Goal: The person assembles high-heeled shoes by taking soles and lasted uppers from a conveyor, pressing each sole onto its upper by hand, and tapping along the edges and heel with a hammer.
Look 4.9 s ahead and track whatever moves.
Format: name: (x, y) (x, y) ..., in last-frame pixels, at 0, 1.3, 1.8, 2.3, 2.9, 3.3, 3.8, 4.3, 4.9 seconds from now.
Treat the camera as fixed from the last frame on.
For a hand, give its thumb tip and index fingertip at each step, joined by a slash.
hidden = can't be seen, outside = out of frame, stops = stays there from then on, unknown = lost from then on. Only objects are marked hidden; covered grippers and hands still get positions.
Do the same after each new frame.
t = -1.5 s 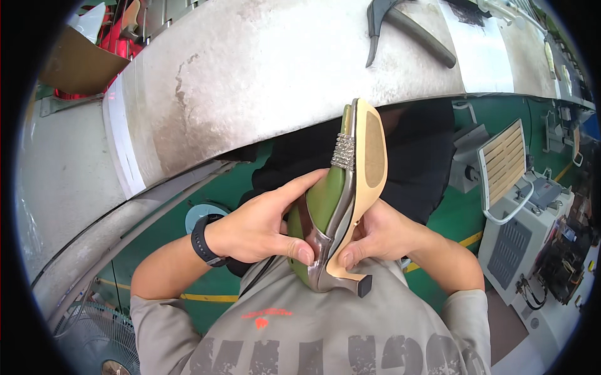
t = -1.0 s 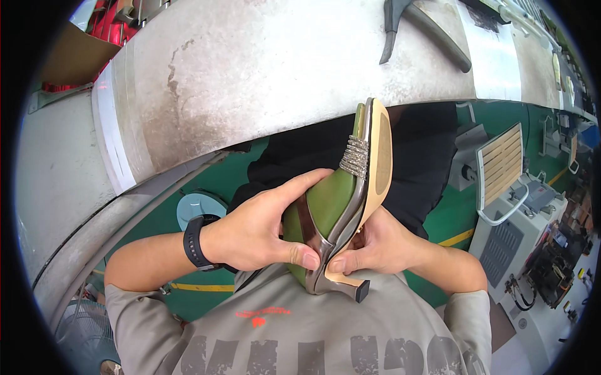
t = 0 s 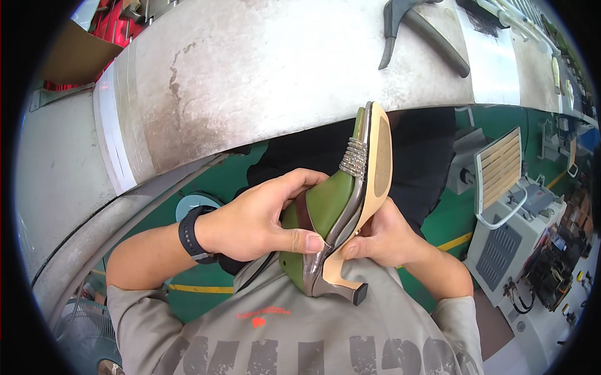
green high-heeled shoe with attached sole: (338, 204) (266, 48) (273, 47) (284, 35) (300, 22) (303, 16) (296, 19) (300, 22) (295, 19)
cobbler's hammer: (411, 23) (411, 23) (411, 23) (411, 23) (432, 59) (405, 49) outside outside (311, 126)
left hand: (324, 246)/(329, 181) (256, 113)/(264, 9) (262, 98)/(267, 9) (278, 78)/(267, 7) (303, 59)/outside (290, 70)/outside (288, 88)/outside (288, 86)/outside (287, 80)/outside
right hand: (339, 247)/(323, 195) (294, 121)/(297, 80) (291, 74)/(283, 3) (360, 21)/outside (398, 43)/(397, 16) (382, 51)/(371, 31) (367, 31)/outside outside (276, 124)/(280, 71)

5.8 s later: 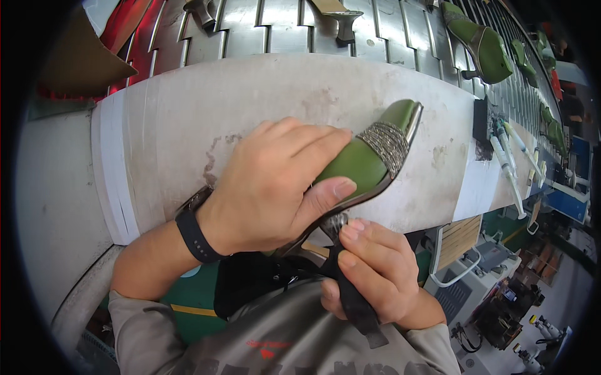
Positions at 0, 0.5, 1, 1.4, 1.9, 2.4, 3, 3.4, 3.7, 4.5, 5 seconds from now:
green high-heeled shoe with attached sole: (352, 171) (341, 175) (343, 168) (360, 154) (442, 260) (441, 276) (290, 212) (280, 205) (277, 202) (269, 200) (275, 194)
cobbler's hammer: (349, 286) (353, 285) (420, 240) (465, 132) (471, 217) (499, 367) (385, 304) (371, 281) (381, 293) (354, 341) (354, 345)
left hand: (342, 184)/(344, 132) (326, 166)/(335, 127) (348, 195)/(347, 106) (352, 179)/(363, 97) (444, 260)/(537, 202) (439, 257)/(528, 246) (328, 270)/(313, 272) (318, 262)/(306, 252) (311, 260)/(310, 256) (295, 254)/(298, 247) (313, 254)/(294, 239)
right hand: (324, 270)/(345, 247) (325, 269)/(343, 248) (386, 229)/(386, 202) (455, 92)/(442, 85) (473, 196)/(467, 172) outside/(507, 337) (366, 299)/(364, 277) (366, 279)/(359, 254) (367, 298)/(368, 267) (319, 327)/(334, 308) (320, 339)/(328, 318)

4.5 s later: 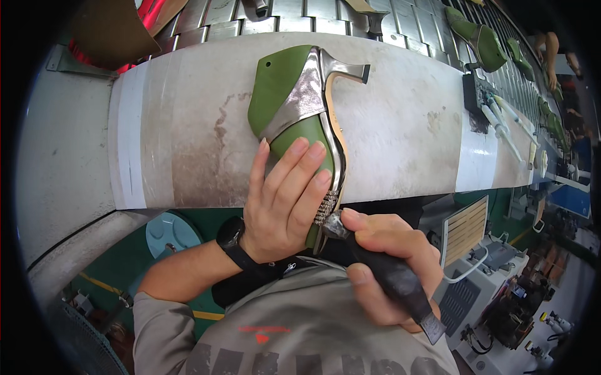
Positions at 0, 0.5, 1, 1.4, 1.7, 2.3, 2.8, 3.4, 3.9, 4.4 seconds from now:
green high-heeled shoe with attached sole: (300, 131) (304, 132) (305, 132) (304, 137) (306, 144) (303, 139) (250, 105) (289, 201) (342, 187) (502, 23)
cobbler's hammer: (385, 272) (381, 291) (407, 224) (423, 155) (414, 127) (408, 81) (402, 127) (418, 137) stops
left hand: (319, 193)/(326, 171) (334, 201)/(322, 164) (320, 204)/(324, 178) (324, 210)/(328, 188) (328, 217)/(332, 197) (322, 208)/(325, 187) (226, 194)/(204, 125) (233, 97)/(279, 78) (324, 87)/(346, 67) (341, 112)/(346, 97)
right hand: (345, 264)/(363, 230) (343, 290)/(353, 258) (374, 238)/(383, 197) (395, 174)/(388, 144) (385, 144)/(380, 124) (365, 86)/(360, 87) (417, 137)/(421, 103) (353, 237)/(307, 235) (372, 231)/(310, 245) (536, 48)/(505, 32)

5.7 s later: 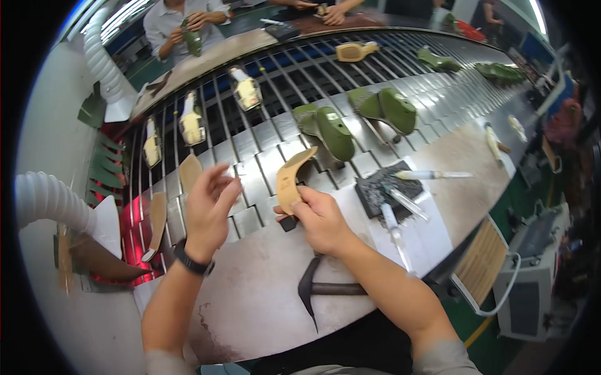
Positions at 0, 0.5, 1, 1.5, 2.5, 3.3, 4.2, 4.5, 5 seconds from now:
tan sole with heel: (291, 183) (274, 172) (294, 197) (264, 269) (250, 279) (325, 368) outside outside outside
green lasted shoe upper: (245, 89) (230, 86) (193, 217) (194, 324) (185, 331) (189, 354) outside outside outside
left hand: (235, 182)/(229, 166) (247, 99)/(215, 92) (201, 262)/(160, 223) (189, 349)/(177, 337) (131, 312)/(136, 280) (137, 344)/(138, 302) outside outside outside
right hand: (291, 199)/(279, 200) (276, 212)/(266, 193) (297, 206)/(279, 193) (274, 291)/(269, 266) (263, 296)/(277, 307) (327, 361)/(320, 357) outside outside outside

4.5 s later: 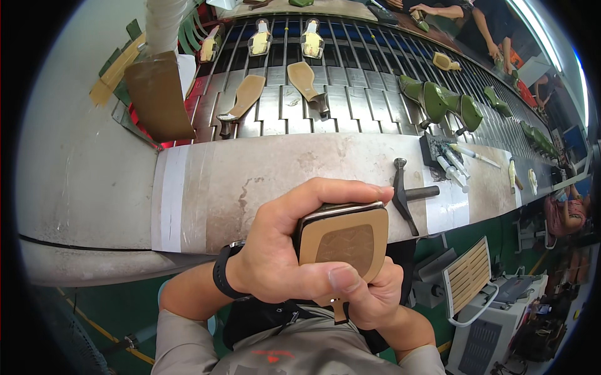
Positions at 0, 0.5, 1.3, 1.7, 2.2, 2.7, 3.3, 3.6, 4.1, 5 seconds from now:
tan sole with heel: (345, 251) (343, 263) (366, 234) (379, 206) (331, 259) (275, 276) (244, 249) (238, 227) (235, 223) (244, 226)
green lasted shoe upper: (336, 210) (332, 219) (320, 243) (334, 214) (311, 210) (293, 239) (280, 221) (278, 208) stops
left hand: (349, 276)/(367, 189) (335, 236)/(366, 196) (335, 177)/(378, 156) (357, 142)/(381, 119) (297, 229)/(331, 183) (269, 227)/(254, 209) (248, 205)/(241, 177) (238, 174)/(227, 149) (231, 164)/(225, 142) (277, 230)/(248, 133)
right hand: (341, 272)/(325, 279) (334, 276)/(326, 291) (372, 251)/(345, 239) (394, 201)/(358, 207) (350, 265)/(329, 270) (276, 293)/(290, 293) (264, 270)/(286, 274) (262, 255)/(283, 265) (258, 255)/(287, 263) (270, 251)/(286, 261)

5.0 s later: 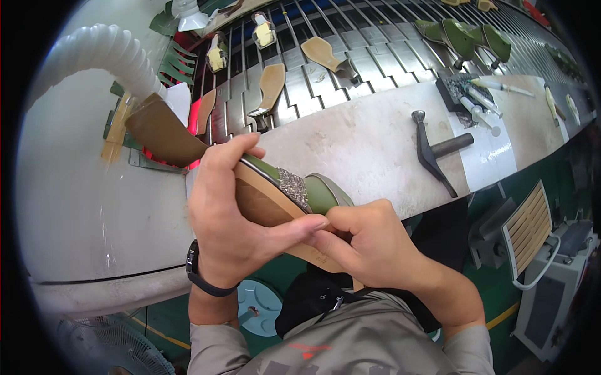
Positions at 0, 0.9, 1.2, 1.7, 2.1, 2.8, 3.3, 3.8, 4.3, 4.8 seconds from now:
tan sole with heel: (277, 214) (342, 263) (394, 195) (327, 210) (319, 202) (334, 199) (346, 202) (343, 206) (342, 206) (311, 170)
green lasted shoe upper: (305, 190) (368, 223) (379, 216) (306, 206) (299, 198) (311, 206) (323, 210) (320, 211) (319, 213) (314, 197)
left hand: (310, 210)/(252, 130) (329, 155)/(341, 146) (286, 167)/(324, 164) (270, 120)/(335, 139) (275, 115)/(333, 138) (321, 119)/(336, 126) (332, 118)/(339, 127) (328, 119)/(336, 126) (327, 120)/(335, 125) (272, 175)/(265, 149)
right hand: (308, 232)/(329, 238) (360, 230)/(386, 162) (470, 194)/(455, 183) (333, 184)/(315, 144) (323, 176)/(315, 154) (331, 153)/(324, 133) (322, 165)/(337, 159) (325, 173)/(334, 170) (329, 202)/(335, 177) (322, 175)/(340, 151)

